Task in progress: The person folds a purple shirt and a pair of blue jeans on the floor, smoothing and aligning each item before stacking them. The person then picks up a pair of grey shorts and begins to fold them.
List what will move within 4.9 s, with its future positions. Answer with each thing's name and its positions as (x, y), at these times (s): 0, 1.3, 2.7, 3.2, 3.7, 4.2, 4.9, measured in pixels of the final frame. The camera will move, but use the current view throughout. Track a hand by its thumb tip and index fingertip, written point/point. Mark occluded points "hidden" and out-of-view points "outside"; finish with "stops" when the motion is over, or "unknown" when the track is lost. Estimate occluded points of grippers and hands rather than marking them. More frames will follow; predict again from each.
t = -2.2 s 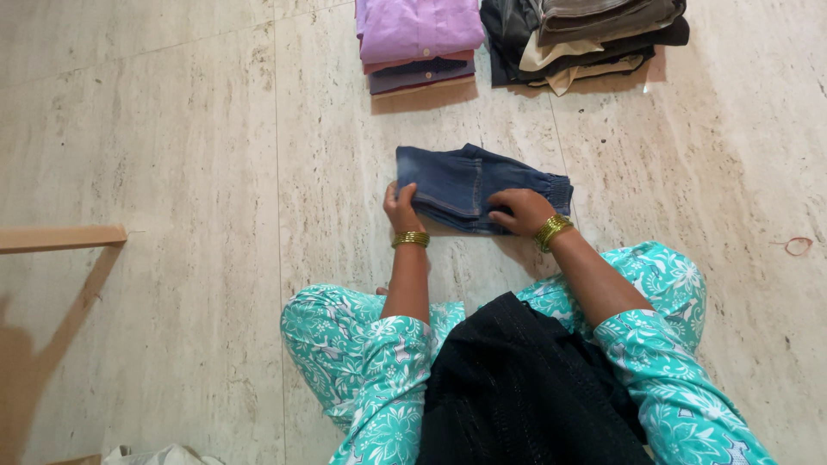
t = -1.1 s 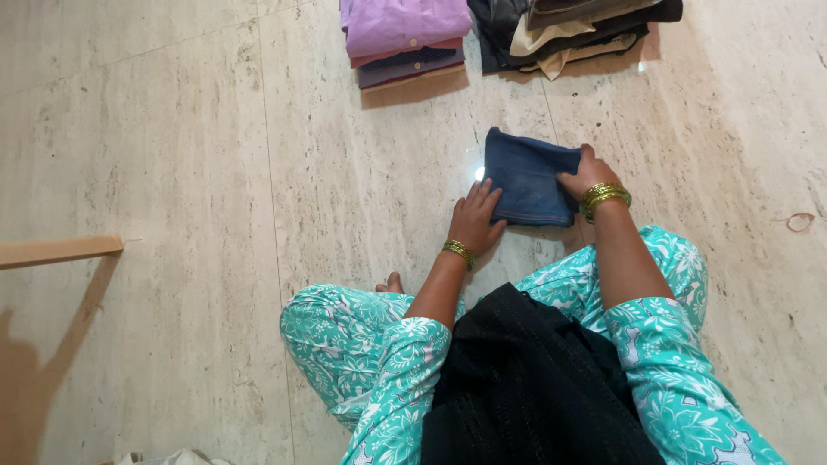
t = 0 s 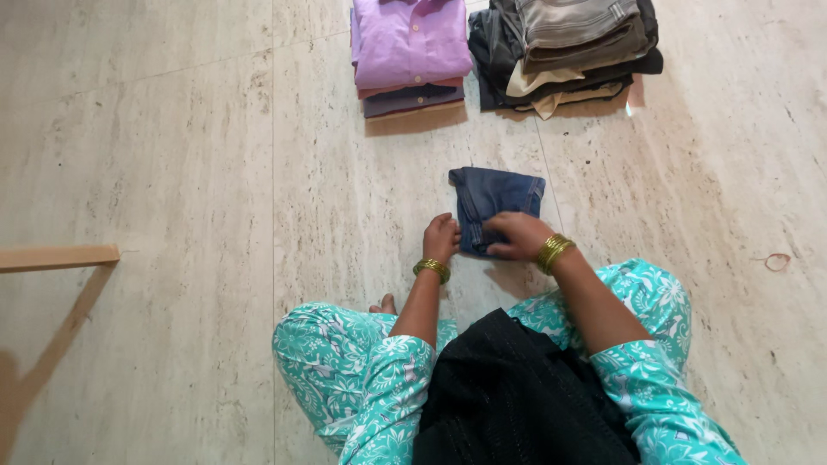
blue jeans: (498, 207) (768, 331) outside (803, 389) (765, 411) stops
left hand: (454, 220)/(452, 213) (466, 239)/(463, 226) (365, 232)/(371, 225) (376, 233)/(381, 226) (382, 230)/(385, 222) (401, 244)/(397, 230) (434, 266)/(432, 248)
right hand: (490, 249)/(486, 224) (711, 372)/(768, 347) (790, 423)/outside unknown

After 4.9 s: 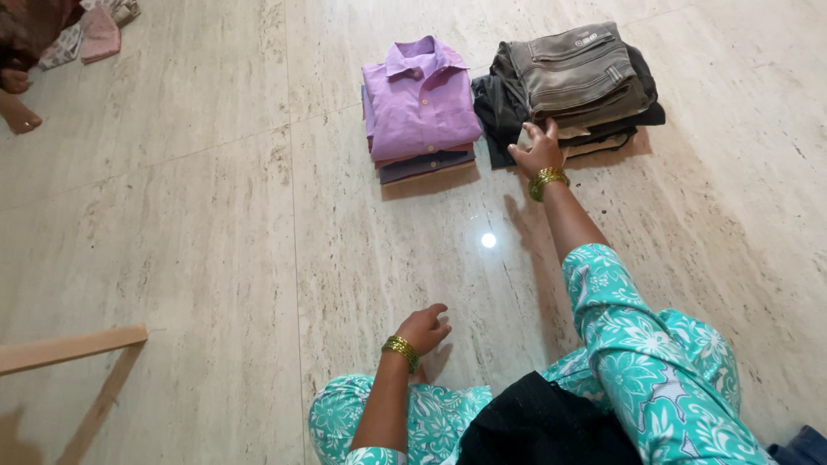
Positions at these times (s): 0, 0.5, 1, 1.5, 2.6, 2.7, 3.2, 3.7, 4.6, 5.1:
grey-brown denim shorts: (575, 72) (575, 71) (575, 176) (557, 325) (517, 304) (517, 288) (558, 254) (818, 411) (782, 428) (782, 428)
left hand: (449, 327)/(446, 309) (448, 330)/(454, 313) (458, 329)/(456, 311) (447, 338)/(452, 287) (396, 297)/(390, 290) (392, 293)/(386, 287) (384, 291)/(380, 284) (385, 297)/(379, 289) (393, 296)/(388, 288) (396, 252)/(395, 240)
right hand: (515, 147)/(528, 126) (532, 106)/(533, 95) (596, 235)/(584, 250) (634, 347)/(592, 319) (491, 345)/(482, 307) (470, 342)/(440, 312) (593, 241)/(617, 222) (783, 343)/(814, 350) (625, 292)/(633, 274) (514, 356)/(506, 277)

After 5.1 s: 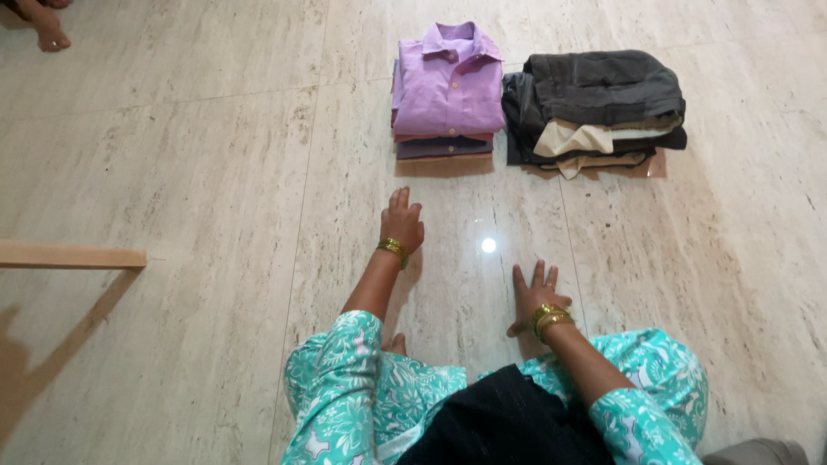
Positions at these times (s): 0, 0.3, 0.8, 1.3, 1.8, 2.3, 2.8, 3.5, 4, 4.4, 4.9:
purple button-up shirt: (447, 84) (447, 84) (451, 104) (466, 262) (463, 256) (461, 255) (459, 253) (453, 298) (456, 297) (458, 294) (462, 294)
left hand: (417, 224)/(418, 213) (437, 166)/(437, 147) (456, 159)/(448, 132) (463, 325)/(460, 315) (477, 300)/(467, 287) (475, 316)/(467, 308) (470, 297)/(469, 293) (466, 281)/(463, 277) (472, 286)/(466, 282) (476, 291)/(468, 285) (480, 291)/(474, 288)
right hand: (509, 341)/(516, 267) (507, 343)/(513, 268) (509, 343)/(514, 267) (512, 338)/(518, 272) (507, 283)/(499, 266) (480, 299)/(480, 292) (479, 296)/(479, 289) (486, 298)/(486, 295) (471, 305)/(472, 295) (482, 295)/(483, 288) (483, 293)/(487, 299)

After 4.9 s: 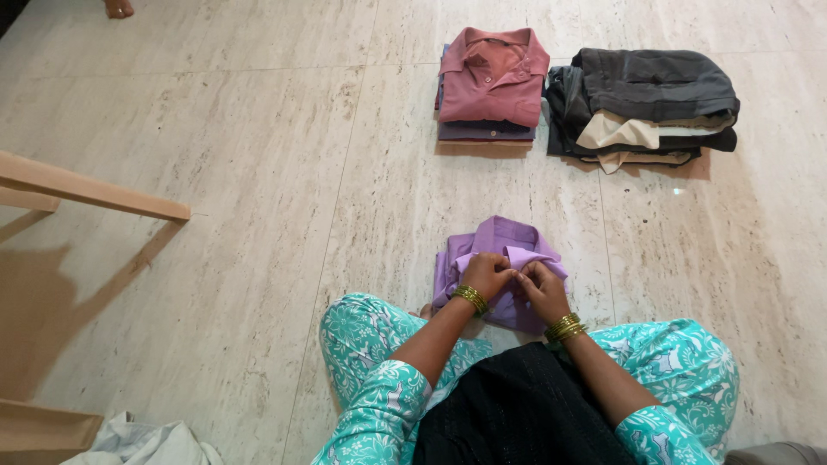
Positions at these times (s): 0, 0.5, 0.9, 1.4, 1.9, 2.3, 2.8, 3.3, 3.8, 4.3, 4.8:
purple button-up shirt: (499, 271) (497, 270) (497, 268) (502, 265) (513, 251) (498, 268) stops
left hand: (514, 273)/(507, 270) (515, 275)/(504, 273) (513, 270)/(514, 266) (522, 282)/(521, 270) (515, 270)/(513, 269) (512, 266)/(508, 261) (512, 271)/(506, 267) (515, 272)/(507, 269) (512, 269)/(507, 266) (524, 271)/(520, 264) (525, 289)/(521, 281)
right hand: (518, 275)/(521, 281) (518, 275)/(522, 276) (513, 276)/(520, 273) (534, 264)/(539, 267) (553, 261)/(555, 261) (510, 286)/(511, 279) (519, 271)/(521, 267) (522, 270)/(524, 270) (515, 272)/(518, 267) (520, 271)/(525, 264) (558, 254)/(559, 255)

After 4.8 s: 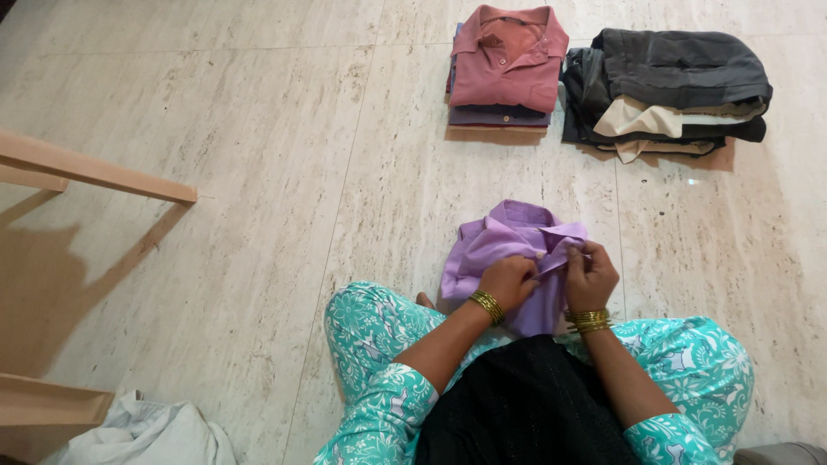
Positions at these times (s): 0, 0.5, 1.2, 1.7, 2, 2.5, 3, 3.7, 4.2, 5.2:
purple button-up shirt: (513, 262) (515, 255) (516, 252) (518, 252) (518, 251) (518, 251) (520, 249) (528, 252) (524, 244) (523, 251)
left hand: (538, 281)/(534, 274) (522, 262)/(514, 257) (522, 257)/(517, 253) (526, 260)/(518, 259) (527, 262)/(518, 260) (531, 266)/(524, 263) (535, 282)/(533, 272) (526, 263)/(522, 257) stops
right hand: (574, 246)/(575, 247) (530, 265)/(530, 261) (527, 262)/(532, 262) (530, 262)/(533, 265) (530, 264)/(533, 263) (527, 271)/(532, 263) (565, 252)/(565, 256) (564, 262)/(567, 255) (521, 269)/(523, 265) (530, 262)/(533, 267)

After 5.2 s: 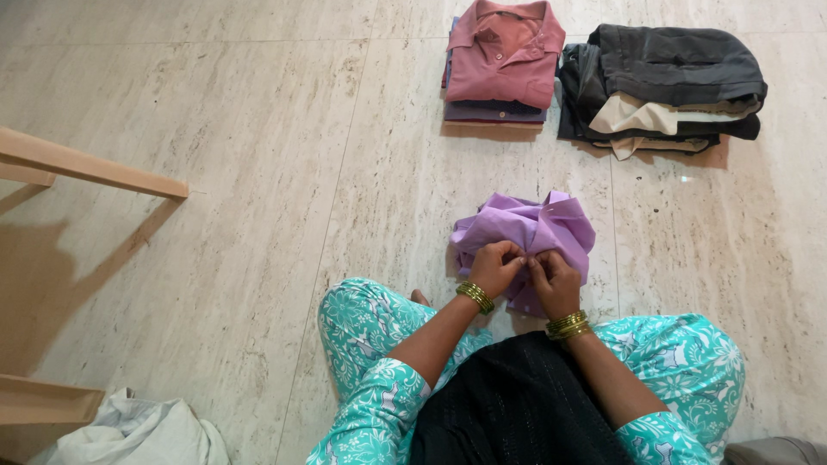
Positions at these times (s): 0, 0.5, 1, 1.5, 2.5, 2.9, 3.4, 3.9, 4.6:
left hand: (524, 258)/(521, 255) (528, 261)/(523, 257) (530, 258)/(522, 255) (527, 258)/(518, 258) (531, 261)/(527, 255) (522, 278)/(522, 269) (508, 240)/(516, 234) (519, 263)/(521, 248) (516, 265)/(516, 259)
right hand: (532, 259)/(535, 264) (534, 259)/(535, 260) (531, 258)/(532, 259) (527, 259)/(532, 263) (529, 261)/(535, 259) (563, 248)/(565, 251) (510, 299)/(518, 294) (538, 269)/(539, 287) (514, 290)/(516, 280)

